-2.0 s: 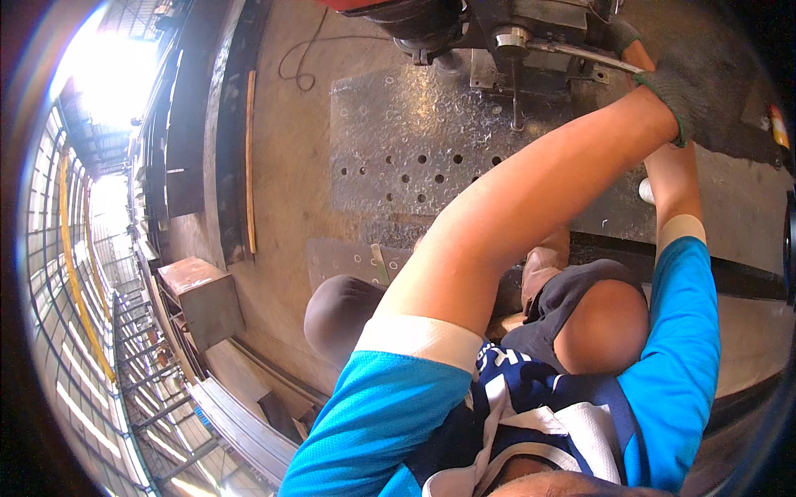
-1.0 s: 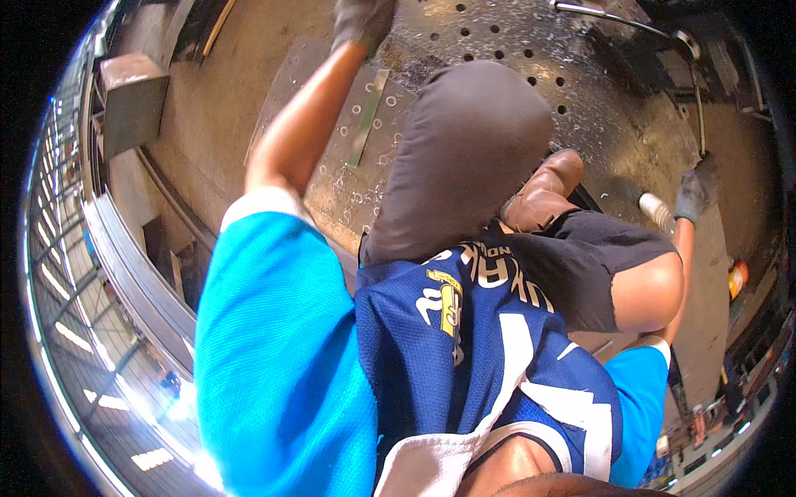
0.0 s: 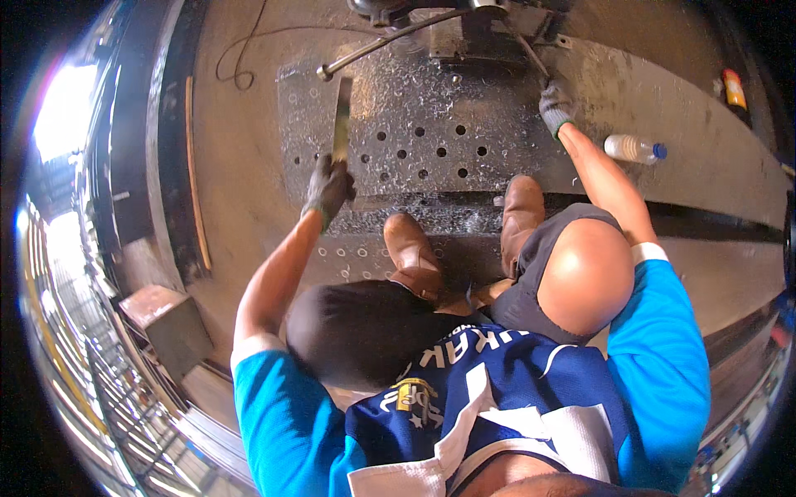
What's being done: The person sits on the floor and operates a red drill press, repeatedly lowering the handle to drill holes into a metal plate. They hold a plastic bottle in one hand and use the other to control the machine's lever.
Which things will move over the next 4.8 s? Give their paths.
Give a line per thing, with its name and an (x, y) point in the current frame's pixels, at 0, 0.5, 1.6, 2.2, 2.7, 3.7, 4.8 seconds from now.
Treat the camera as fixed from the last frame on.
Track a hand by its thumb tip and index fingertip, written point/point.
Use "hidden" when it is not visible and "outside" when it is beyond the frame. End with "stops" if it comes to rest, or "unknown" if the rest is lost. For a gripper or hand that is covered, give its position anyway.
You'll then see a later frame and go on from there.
red drill press with feed handle: (466, 17) (433, 18) (440, 12) (471, 18) (485, 16) (520, 11) (479, 9)
flat greenish metal strip: (342, 122) (361, 64) (341, 105) (497, 122) (419, 132) (380, 70) (258, 197)
left hand: (343, 161)/(344, 165) (394, 86)/(397, 91) (368, 108)/(367, 114) (457, 155)/(458, 148) (415, 142)/(416, 135) (387, 87)/(386, 82) (272, 238)/(270, 237)
right hand: (558, 85)/(544, 74) (556, 86)/(550, 80) (556, 90)/(553, 85) (550, 86)/(545, 83) (554, 83)/(553, 78) (589, 94)/(581, 82) (573, 81)/(573, 69)

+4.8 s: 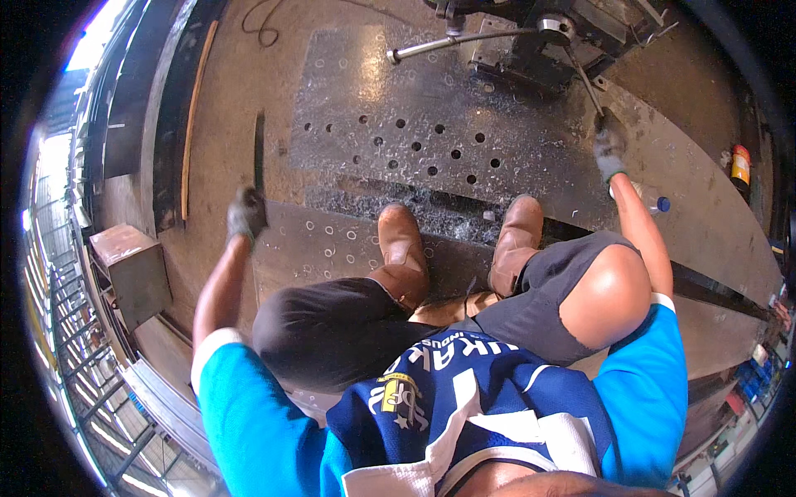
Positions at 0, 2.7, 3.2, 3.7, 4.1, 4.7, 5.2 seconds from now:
red drill press with feed handle: (529, 30) (497, 28) (498, 40) (506, 47) (500, 30) (500, 37) (498, 40)
right hand: (597, 121)/(599, 110) (657, 108)/(651, 92) (672, 93)/(673, 78) (607, 75)/(608, 53) (603, 108)/(600, 91) (627, 103)/(625, 95) (624, 115)/(622, 104)

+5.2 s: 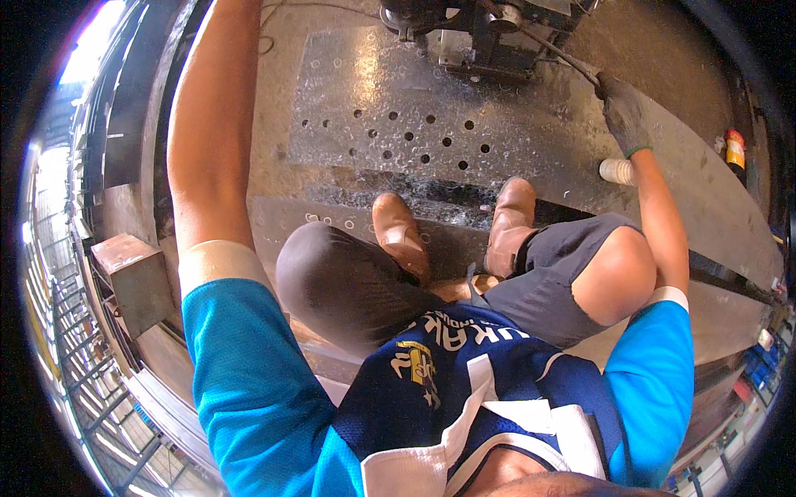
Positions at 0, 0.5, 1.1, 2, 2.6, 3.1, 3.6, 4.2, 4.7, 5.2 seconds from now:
red drill press with feed handle: (475, 27) (476, 24) (474, 25) (475, 28) (475, 29) (476, 28) (476, 24) (474, 15) (470, 18) (473, 9)
right hand: (606, 94)/(603, 84) (610, 89)/(606, 74) (601, 102)/(594, 84) (612, 93)/(607, 80) (618, 89)/(611, 72) (617, 91)/(612, 74) (614, 94)/(610, 76) (589, 17)/(578, 9) (599, 15)/(590, 15) (651, 178)/(646, 166)

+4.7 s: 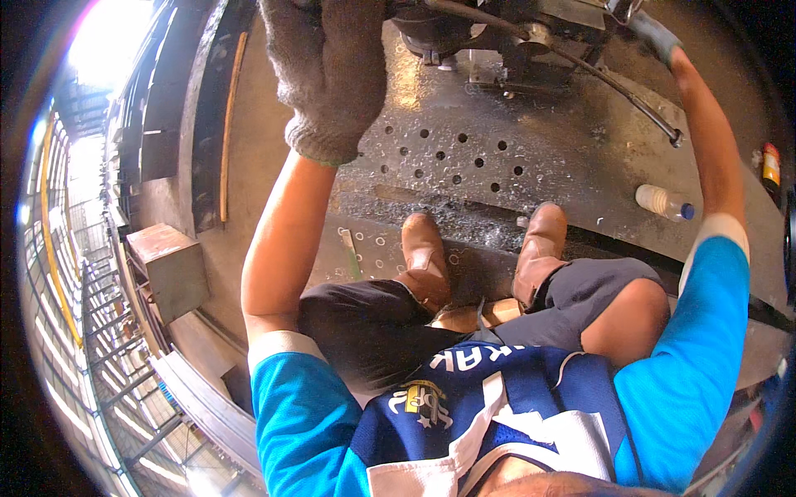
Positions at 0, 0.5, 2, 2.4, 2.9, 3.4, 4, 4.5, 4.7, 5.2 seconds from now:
red drill press with feed handle: (498, 32) (494, 31) (492, 28) (492, 28) (500, 22) (499, 31) (479, 27) (486, 26) (486, 18) outside
plastic bottle with blue cap: (663, 203) (663, 206) (456, 174) (486, 179) (499, 165) (504, 163) (495, 152) (499, 161) (501, 161) (497, 150)
left hand: outside outside (469, 177)/(471, 152) (335, 4)/outside outside outside outside/(341, 3) outside/(345, 8) outside/(350, 7) (365, 6)/(346, 6)
right hand: (636, 23)/(626, 23) (688, 209)/(684, 194) (464, 213)/(447, 193) (491, 198)/(476, 190) (507, 167)/(490, 168) (508, 159)/(494, 164) (504, 157)/(489, 159) (500, 161)/(490, 159) (503, 157)/(490, 157) (504, 151)/(488, 155)

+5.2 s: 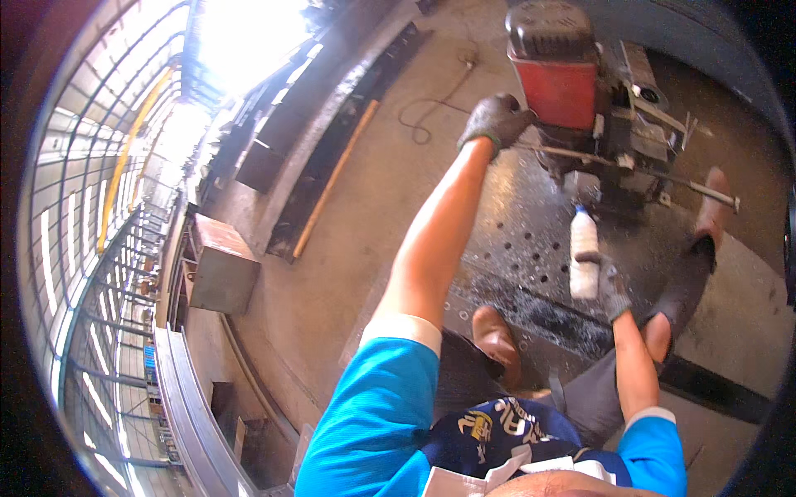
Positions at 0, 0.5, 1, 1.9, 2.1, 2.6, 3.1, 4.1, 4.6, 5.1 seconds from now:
red drill press with feed handle: (582, 124) (584, 115) (585, 115) (585, 108) (588, 107) (586, 108) (597, 137) (587, 120) (582, 116) (580, 115)

